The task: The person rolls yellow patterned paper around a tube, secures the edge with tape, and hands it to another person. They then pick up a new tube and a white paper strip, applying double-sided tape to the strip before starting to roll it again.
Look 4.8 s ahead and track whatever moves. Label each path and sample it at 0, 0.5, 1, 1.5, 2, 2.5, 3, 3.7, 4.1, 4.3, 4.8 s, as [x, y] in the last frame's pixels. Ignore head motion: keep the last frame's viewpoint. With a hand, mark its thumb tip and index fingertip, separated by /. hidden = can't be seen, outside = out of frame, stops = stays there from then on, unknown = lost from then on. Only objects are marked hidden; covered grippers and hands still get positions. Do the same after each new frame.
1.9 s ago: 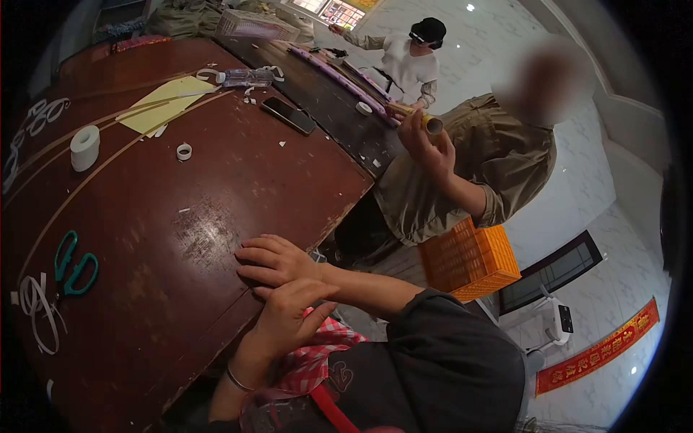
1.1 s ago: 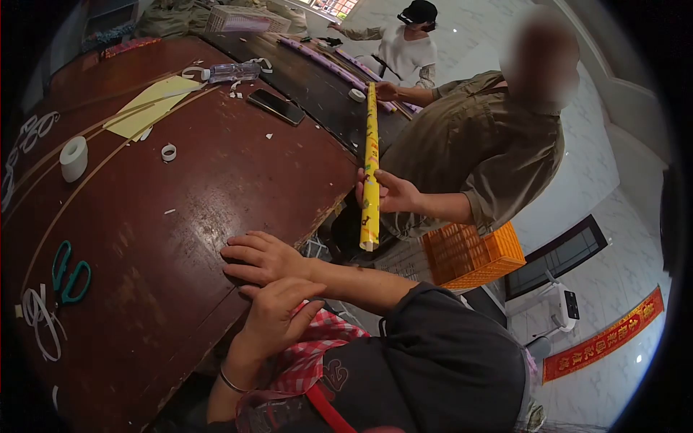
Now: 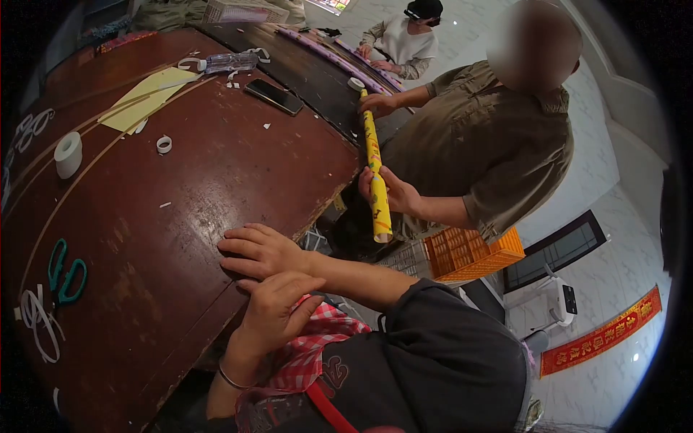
yellow patterned paper roll: [374, 157] [374, 157] [374, 157] [313, 153] [307, 155] [333, 147] [355, 122] [364, 102] [382, 88] [421, 83] [421, 83]
left hand: [317, 300]/[318, 282] [313, 299]/[315, 282] [282, 286]/[281, 276] [288, 287]/[287, 276] [291, 287]/[291, 274] [290, 286]/[289, 274] [277, 282]/[275, 274] [214, 246]/[204, 228] [213, 226]/[192, 210] [208, 214]/[196, 197] [190, 217]/[184, 203]
right hand: [239, 284]/[226, 260] [239, 285]/[226, 262] [288, 232]/[269, 211] [297, 206]/[276, 182] [301, 208]/[283, 187] [321, 186]/[301, 160] [317, 147]/[315, 131] [253, 160]/[243, 142] [251, 177]/[234, 159] [254, 196]/[238, 182] [281, 169]/[286, 157]

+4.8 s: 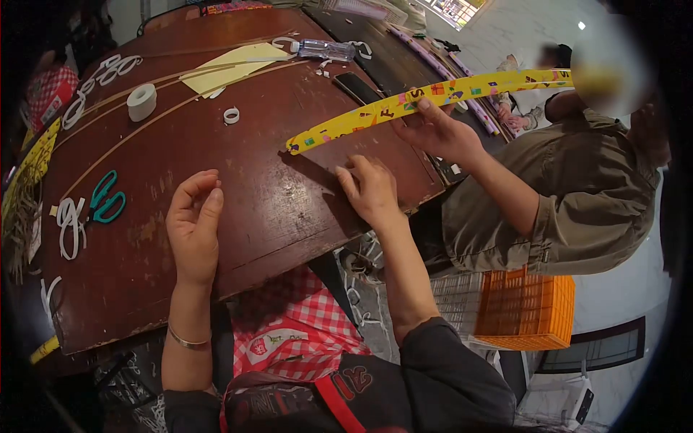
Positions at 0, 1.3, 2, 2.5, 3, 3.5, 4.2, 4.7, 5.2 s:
left hand: [214, 193]/[213, 178] [268, 252]/[260, 218] [267, 252]/[260, 219] [267, 254]/[261, 220] [268, 255]/[260, 222] [268, 254]/[261, 221] [268, 255]/[260, 223] [266, 260]/[259, 226] [265, 263]/[259, 229]
right hand: [337, 172]/[348, 161] [328, 170]/[336, 160] [329, 169]/[335, 161] [330, 168]/[335, 161] [330, 169]/[336, 160] [330, 169]/[335, 160] [330, 170]/[335, 165] [327, 173]/[332, 167] [324, 180]/[328, 170]

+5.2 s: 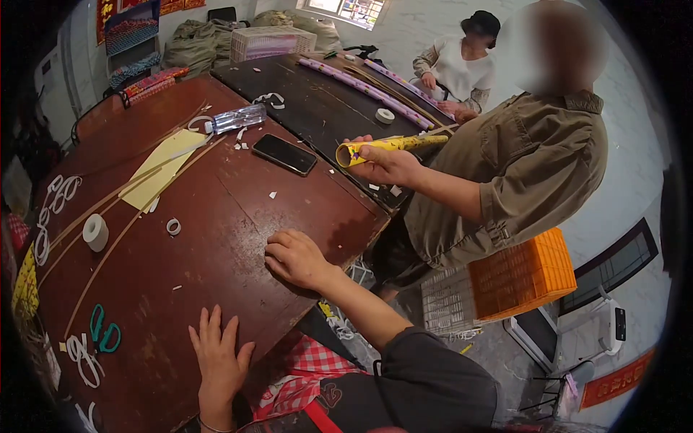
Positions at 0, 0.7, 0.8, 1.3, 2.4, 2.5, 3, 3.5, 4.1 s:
left hand: [249, 347]/[233, 322] [250, 348]/[234, 322] [250, 348]/[233, 322] [251, 350]/[237, 326] [251, 350]/[237, 326] [251, 351]/[237, 326] [237, 338]/[228, 311] [221, 324]/[215, 304] [224, 327]/[218, 304]
right hand: [270, 261]/[271, 251] [269, 263]/[268, 253] [269, 264]/[269, 254] [269, 263]/[268, 253] [279, 265]/[279, 254] [287, 266]/[286, 254] stops

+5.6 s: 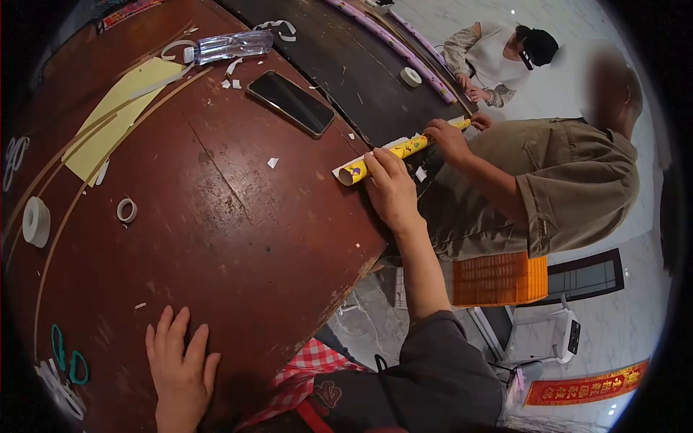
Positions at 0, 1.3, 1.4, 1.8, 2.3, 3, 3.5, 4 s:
yellow patterned paper roll: [407, 148] [397, 131] [398, 129] [390, 126] [402, 121] [412, 123] stops
right hand: [369, 178]/[368, 153] [363, 176]/[361, 146] [359, 179]/[355, 148] [350, 184]/[352, 160] [340, 181]/[345, 164] stops

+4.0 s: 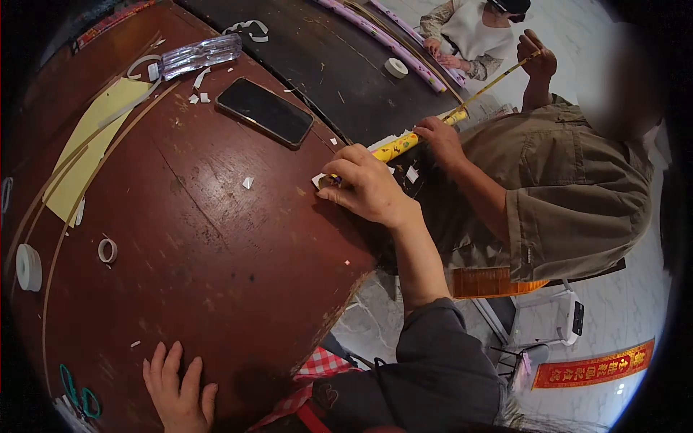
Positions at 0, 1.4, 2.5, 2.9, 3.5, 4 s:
yellow patterned paper roll: [398, 145] [399, 154] [399, 158] [399, 158] [382, 168] [379, 185]
right hand: [323, 196]/[329, 178] [327, 200]/[335, 183] [343, 222]/[353, 193] [343, 222]/[353, 193] [346, 219]/[355, 194] [290, 325]/[283, 313]

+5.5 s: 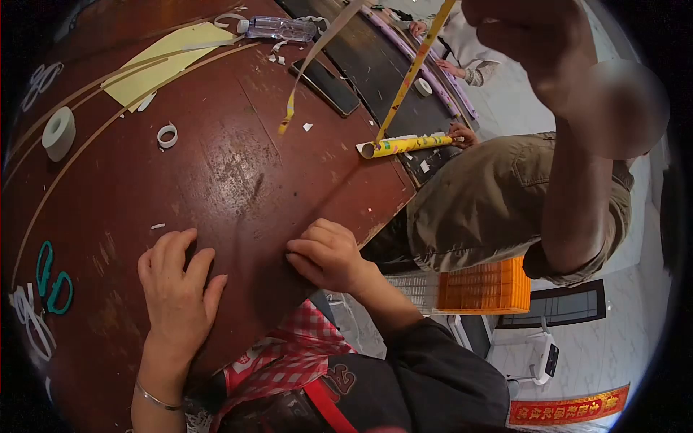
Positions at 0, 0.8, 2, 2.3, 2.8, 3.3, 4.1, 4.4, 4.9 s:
yellow patterned paper roll: [412, 143] [412, 143] [412, 129] [415, 128] [416, 128] [420, 135] [426, 83] stops
left hand: [214, 280]/[206, 254] [215, 280]/[206, 255] [364, 153]/[364, 145] [365, 147]/[363, 148] [369, 151]/[366, 152] [367, 162]/[364, 163] [141, 308]/[134, 278] [109, 301]/[105, 287] [119, 309]/[113, 297]
right hand: [294, 252]/[298, 245] [332, 193]/[335, 185] [367, 173]/[382, 148] [370, 175]/[384, 152] [374, 172]/[387, 154] [379, 180]/[392, 159] [278, 249]/[275, 219] [259, 261]/[255, 238] [261, 258]/[261, 246]

